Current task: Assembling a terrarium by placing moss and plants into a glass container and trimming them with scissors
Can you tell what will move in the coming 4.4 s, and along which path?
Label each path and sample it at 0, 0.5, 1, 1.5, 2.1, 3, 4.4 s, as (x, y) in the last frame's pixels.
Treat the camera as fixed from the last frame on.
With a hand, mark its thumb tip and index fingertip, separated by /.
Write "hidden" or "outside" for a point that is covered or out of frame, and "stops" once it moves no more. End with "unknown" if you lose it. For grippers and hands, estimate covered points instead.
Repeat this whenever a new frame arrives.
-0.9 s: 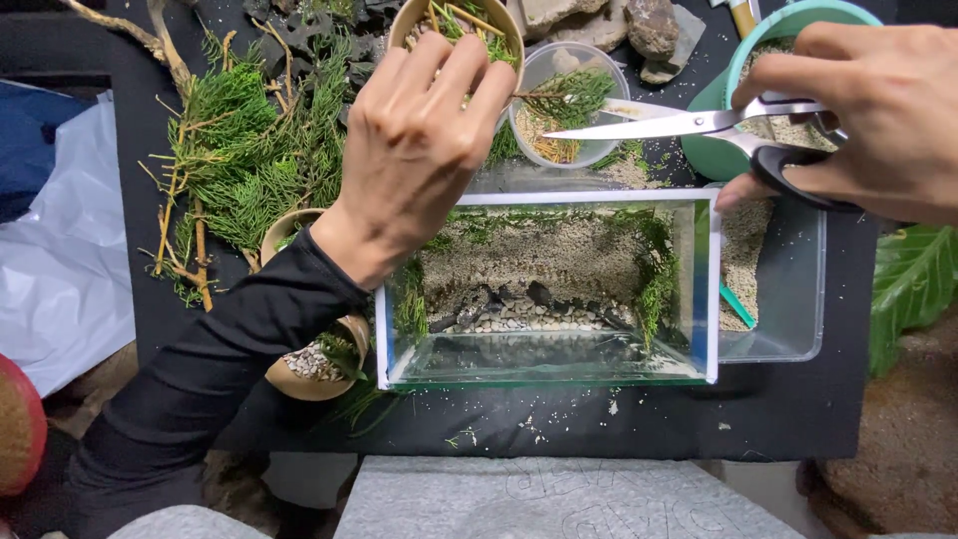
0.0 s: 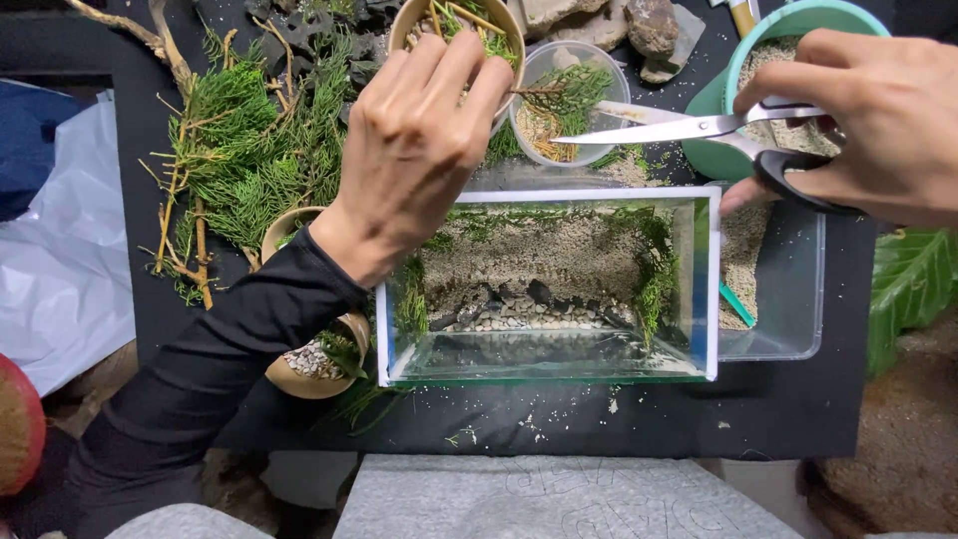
black-handled scissors: (724, 127) (730, 127) (719, 129) (754, 114) (718, 118) (726, 120) (867, 116)
left hand: (477, 67)/(483, 84) (481, 60)/(483, 82) (477, 58)/(477, 87) (469, 66)/(480, 84) (488, 69)/(483, 89) (480, 64)/(483, 85) (493, 83)/(491, 95)
right hand: (723, 214)/(740, 119) (728, 201)/(741, 116) (724, 194)/(747, 127) (751, 209)/(768, 114) (712, 196)/(733, 123) (723, 201)/(736, 124) (591, 119)/(598, 26)

